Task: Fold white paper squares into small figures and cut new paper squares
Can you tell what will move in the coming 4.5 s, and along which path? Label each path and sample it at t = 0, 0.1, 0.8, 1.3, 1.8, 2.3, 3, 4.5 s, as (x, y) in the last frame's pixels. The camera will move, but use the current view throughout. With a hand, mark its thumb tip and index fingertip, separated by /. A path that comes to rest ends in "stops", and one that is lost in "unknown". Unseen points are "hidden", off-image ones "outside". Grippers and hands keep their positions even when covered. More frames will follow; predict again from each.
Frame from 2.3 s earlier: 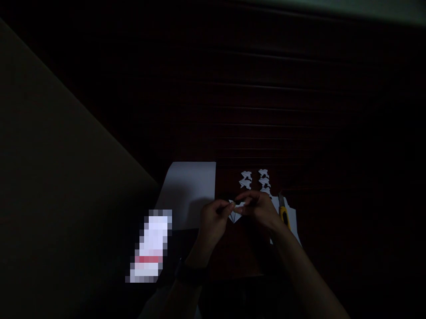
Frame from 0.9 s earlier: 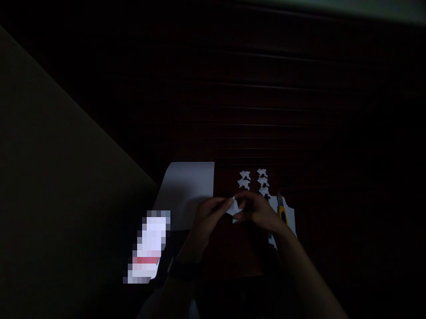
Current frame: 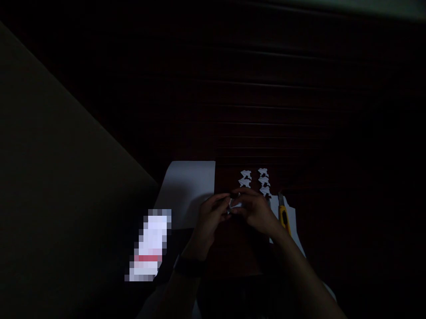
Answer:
small folded white paper figure: (234, 205) (234, 203) (231, 200) (232, 196) (231, 200) (231, 200) (230, 195) (228, 197)
right hand: (235, 210)/(232, 207) (236, 210)/(233, 208) (237, 208)/(228, 206) (238, 202)/(229, 201) (238, 204)/(230, 205) (238, 205)/(230, 204) (234, 206)/(230, 199) (232, 203)/(230, 196)

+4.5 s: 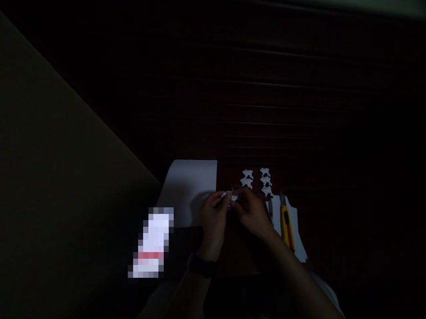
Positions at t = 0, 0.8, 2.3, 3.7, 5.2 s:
small folded white paper figure: (231, 197) (232, 198) (236, 200) (231, 198) (241, 205)
left hand: (231, 196)/(227, 194) (231, 197)/(229, 192) (230, 198)/(232, 195) (228, 194)/(229, 196) (243, 208)/(237, 191)
right hand: (235, 202)/(233, 195) (237, 201)/(236, 195) (237, 202)/(233, 197) (237, 206)/(229, 197) (244, 199)/(242, 194)

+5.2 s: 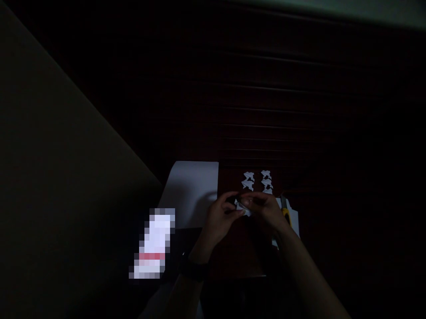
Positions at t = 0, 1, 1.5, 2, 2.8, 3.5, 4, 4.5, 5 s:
small folded white paper figure: (242, 207) (235, 212) (235, 212) (235, 202) (237, 205) (236, 199) stops
left hand: (244, 210)/(238, 193) (234, 201)/(235, 197) (234, 201)/(236, 198) (230, 198)/(230, 195) (234, 201)/(235, 196) stops
right hand: (245, 202)/(243, 196) (241, 207)/(240, 209) (240, 205)/(240, 209) (246, 194)/(240, 197) (243, 196)/(239, 203) (243, 198)/(238, 203) (242, 198)/(238, 204) (243, 197)/(238, 200) (242, 197)/(238, 196)

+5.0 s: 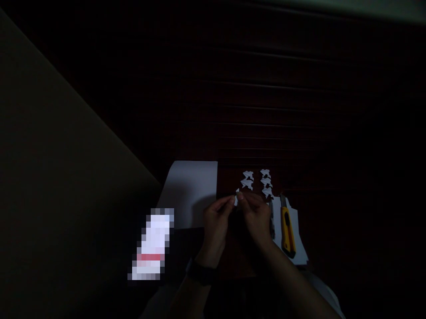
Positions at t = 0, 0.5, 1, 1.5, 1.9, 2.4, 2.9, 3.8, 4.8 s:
small folded white paper figure: (237, 198) (237, 197) (238, 200) (236, 201) (237, 203) (237, 199) (241, 203) (243, 200) (233, 206)
left hand: (234, 201)/(235, 197) (234, 200)/(235, 196) (235, 202)/(236, 198) (232, 200)/(232, 195) (234, 200)/(230, 192) (244, 206)/(240, 198) (245, 212)/(240, 194) (246, 214)/(242, 206) (231, 198)/(233, 205)
right hand: (242, 196)/(237, 195) (243, 196)/(236, 197) (244, 197)/(239, 199) (242, 197)/(239, 201) (242, 196)/(240, 200) (245, 194)/(243, 195) (244, 206)/(243, 192) (242, 201)/(245, 191) (243, 213)/(232, 205)

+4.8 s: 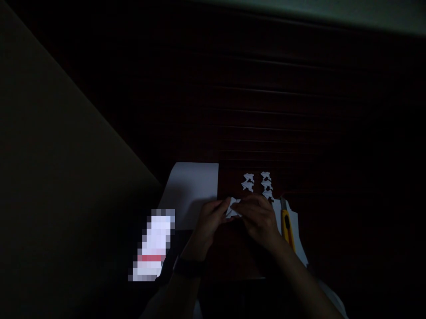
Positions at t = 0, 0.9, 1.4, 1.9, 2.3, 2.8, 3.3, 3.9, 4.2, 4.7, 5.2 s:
small folded white paper figure: (234, 208) (234, 206) (237, 207) (237, 205) (239, 206) (242, 204) (245, 203) (243, 205) (239, 208) (237, 213) (243, 207)
left hand: (232, 200)/(234, 206) (237, 205)/(238, 207) (235, 202)/(237, 207) (235, 202)/(237, 203) (235, 203)/(236, 206) (236, 203)/(239, 205) (239, 206)/(241, 206) (241, 206)/(241, 208) (245, 210)/(244, 207) (238, 206)/(239, 206) (236, 199)/(240, 208)
right hand: (243, 215)/(233, 207) (239, 212)/(233, 208) (238, 214)/(237, 211) (238, 213)/(236, 207) (240, 213)/(237, 210) (240, 211)/(241, 208) (243, 210)/(246, 192) (242, 211)/(243, 197) (238, 216)/(240, 201) (238, 208)/(235, 225) (244, 203)/(247, 221)

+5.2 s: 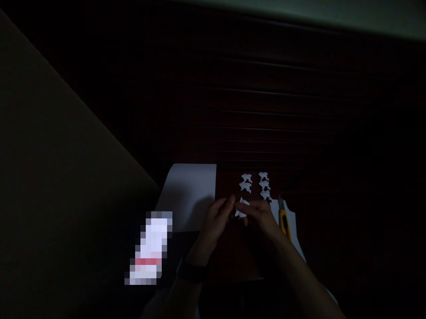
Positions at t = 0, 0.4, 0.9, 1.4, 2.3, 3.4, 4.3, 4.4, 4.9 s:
small folded white paper figure: (241, 208) (240, 209) (239, 212) (239, 214) (239, 206) (232, 196) (237, 209) stops
left hand: (234, 200)/(238, 209) (235, 202)/(239, 207) (235, 203)/(236, 213) (236, 206)/(232, 216) (234, 203)/(236, 212) (229, 200)/(233, 204) (233, 204)/(232, 205) (233, 203)/(232, 205) (234, 205)/(236, 202)
right hand: (241, 204)/(244, 221) (239, 203)/(241, 223) (237, 207)/(242, 224) (237, 210)/(241, 226) (243, 198)/(244, 219) (242, 196)/(238, 190) (240, 205)/(238, 201) (241, 205)/(238, 197) (243, 204)/(240, 201)

